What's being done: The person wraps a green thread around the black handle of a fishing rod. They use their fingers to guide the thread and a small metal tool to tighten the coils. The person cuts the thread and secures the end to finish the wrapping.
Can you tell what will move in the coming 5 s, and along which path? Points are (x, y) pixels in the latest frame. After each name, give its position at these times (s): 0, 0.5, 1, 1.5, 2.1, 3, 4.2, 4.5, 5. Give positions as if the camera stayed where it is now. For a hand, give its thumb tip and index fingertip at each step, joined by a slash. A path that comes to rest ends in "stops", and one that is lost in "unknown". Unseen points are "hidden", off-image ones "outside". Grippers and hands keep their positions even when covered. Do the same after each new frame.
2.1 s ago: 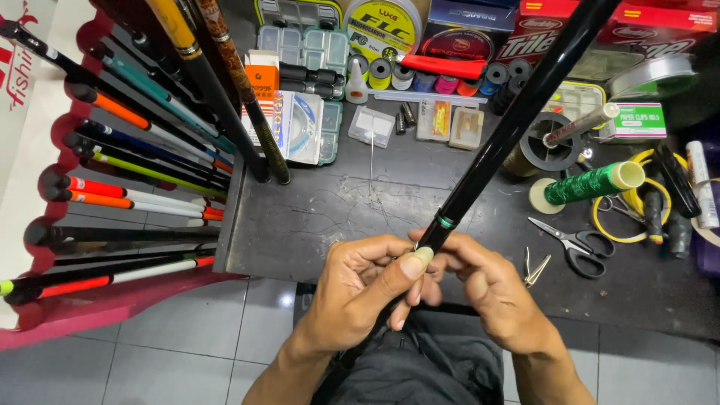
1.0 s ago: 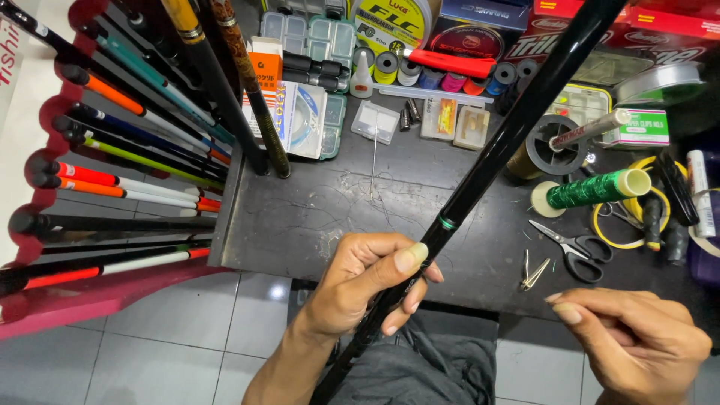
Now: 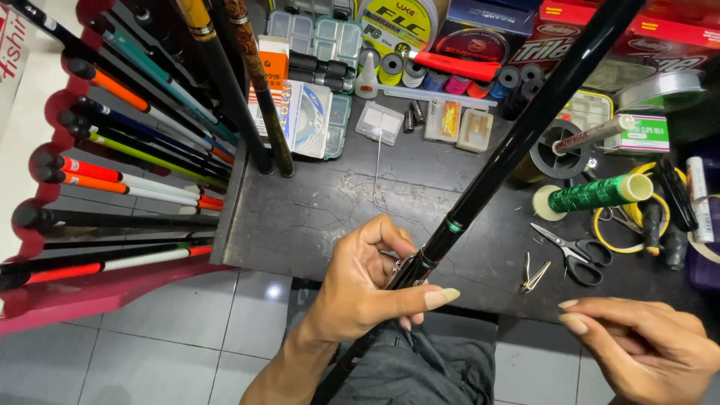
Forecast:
black fishing rod: (467, 209) (479, 215) (487, 220) (475, 211) (479, 218) (505, 233) (504, 232) (506, 220) (501, 211)
strand of green thread: (493, 285) (495, 289) (497, 291) (492, 296) (497, 298) (498, 300) (492, 299) (498, 291) (502, 285)
left hand: (442, 298)/(404, 260) (450, 304)/(443, 270) (450, 301)/(463, 286) (458, 314)/(425, 277) (454, 320)/(422, 288) (446, 312)/(449, 304) (460, 317)/(452, 281) (463, 299)/(436, 269) (458, 294)/(434, 263)
right hand: (565, 309)/(576, 301) (559, 310)/(574, 296) (556, 311)/(572, 300) (552, 333)/(566, 331) (558, 325)/(571, 322) (543, 321)/(559, 307) (531, 324)/(545, 309) (556, 314)/(548, 312) (564, 307)/(570, 300)

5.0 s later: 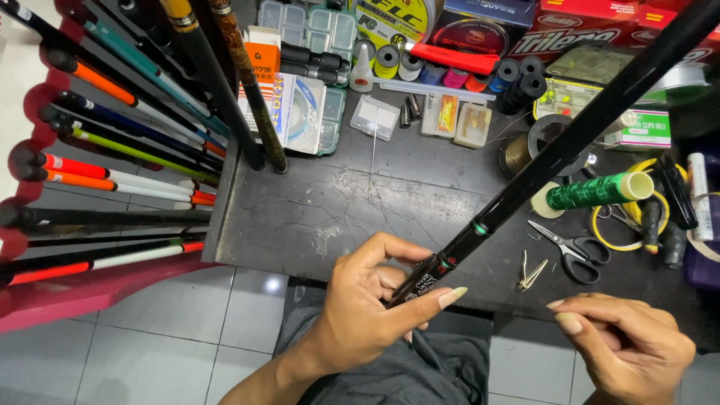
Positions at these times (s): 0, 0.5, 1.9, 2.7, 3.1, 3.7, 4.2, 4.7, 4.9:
black fishing rod: (496, 213) (491, 199) (504, 201) (503, 195) (504, 200) (497, 198) (510, 218) (519, 228) (524, 230)
left hand: (451, 298)/(427, 265) (444, 289)/(430, 262) (449, 299)/(444, 270) (448, 279)/(431, 251) (447, 285)/(427, 255) (440, 283)/(422, 255) (435, 288)/(446, 268) (454, 305)/(435, 274) (454, 307)/(455, 290)
right hand: (560, 309)/(566, 302) (563, 305)/(568, 301) (558, 301)/(565, 293) (555, 314)/(560, 310) (565, 310)/(570, 310) (556, 319)/(564, 318) (552, 308)/(558, 306) (546, 309)/(553, 306) (543, 310)/(551, 310)

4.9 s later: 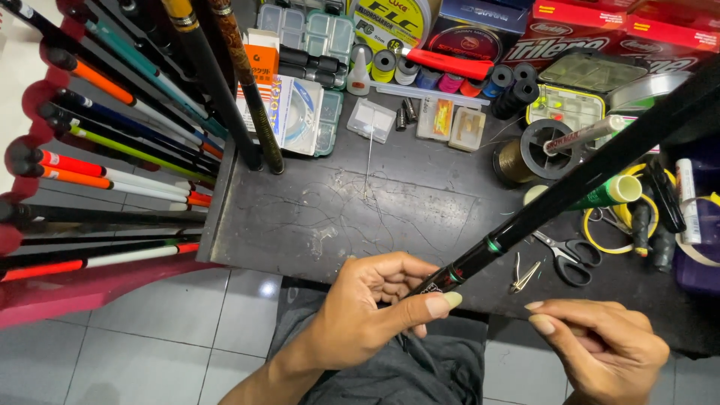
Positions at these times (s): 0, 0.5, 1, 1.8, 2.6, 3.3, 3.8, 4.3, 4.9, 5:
black fishing rod: (515, 228) (519, 231) (523, 227) (533, 237) (541, 248) (523, 233) stops
left hand: (447, 304)/(448, 288) (464, 326)/(443, 294) (469, 330)/(449, 288) (468, 323)/(451, 296) (474, 326)/(458, 297) (468, 320)/(451, 283) (463, 317)/(448, 287) (463, 319)/(447, 287) (463, 322)/(460, 303) (459, 321)/(462, 311)
right hand: (535, 310)/(543, 309) (533, 315)/(540, 309) (529, 312)/(539, 306) (520, 313)/(531, 303) (517, 317)/(525, 303) (534, 316)/(540, 310) (529, 313)/(537, 306) stops

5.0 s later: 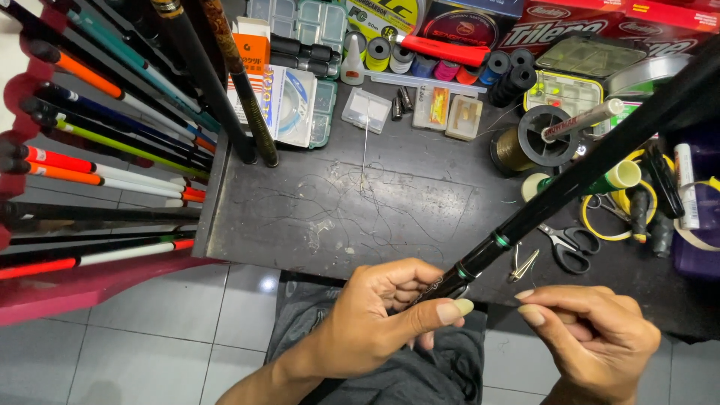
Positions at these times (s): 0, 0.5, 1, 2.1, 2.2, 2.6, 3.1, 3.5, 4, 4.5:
black fishing rod: (522, 223) (519, 224) (527, 229) (523, 230) (526, 231) (531, 228) (422, 204) (397, 197) (367, 190) (343, 186)
strand of green thread: (491, 289) (489, 289) (490, 292) (484, 293) (485, 294) (486, 295) (398, 267) (379, 263) (348, 254) (346, 248)
left hand: (457, 310)/(460, 301) (465, 323)/(439, 288) (458, 311)/(469, 314) (462, 305)/(453, 278) (464, 307)/(463, 281) (467, 303)/(474, 279) (392, 280)/(383, 260) (371, 275)/(357, 256) (351, 269)/(333, 253) (337, 263)/(316, 246)
right hand: (523, 302)/(531, 293) (520, 303)/(530, 294) (513, 304)/(525, 292) (499, 302)/(509, 290) (499, 302)/(508, 290) (501, 303)/(509, 290) (517, 270)/(507, 251) (496, 277)/(498, 275) (470, 246)/(462, 248) (516, 234)/(507, 243)

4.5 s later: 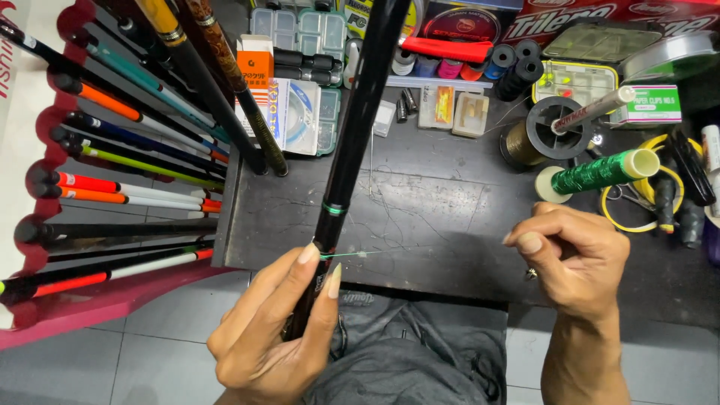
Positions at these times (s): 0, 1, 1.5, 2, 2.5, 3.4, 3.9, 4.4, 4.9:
black fishing rod: (338, 195) (392, 197) (428, 193) (443, 191) (454, 194) (440, 201) (426, 191) (434, 185) (443, 193)
strand of green thread: (343, 255) (366, 259) hidden hidden hidden (398, 264) (388, 255) (397, 242) (404, 250)
left hand: (336, 270)/(313, 255) (362, 269)/(352, 255) (380, 261)/(378, 253) (394, 264)/(397, 249) (401, 262)/(407, 251) (398, 303)/(385, 251) (404, 302)/(383, 247) (416, 287)/(402, 267) (426, 296)/(385, 257)
right hand: (519, 233)/(512, 241) (432, 284)/(391, 225) (462, 261)/(378, 249) (451, 239)/(432, 238) (475, 245)/(462, 245) (507, 277)/(517, 167) (524, 278)/(531, 173) stops

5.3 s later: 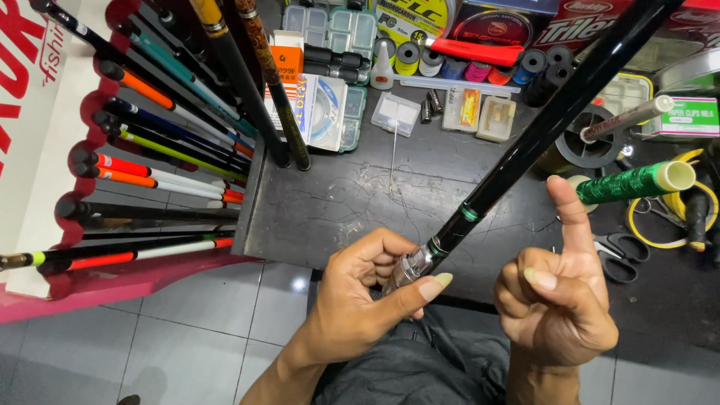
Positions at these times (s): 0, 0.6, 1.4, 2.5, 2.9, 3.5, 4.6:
black fishing rod: (484, 197) (492, 197) (506, 205) (504, 197) (520, 209) (505, 202) (519, 208)
strand of green thread: (435, 249) (444, 250) (454, 256) (455, 247) (463, 255) (455, 251) (470, 258)
left hand: (441, 287)/(420, 270) (454, 283)/(416, 251) (452, 284)/(446, 267) (464, 288)/(439, 259) (462, 286)/(463, 255) (451, 276)/(462, 269) (467, 288)/(463, 274)

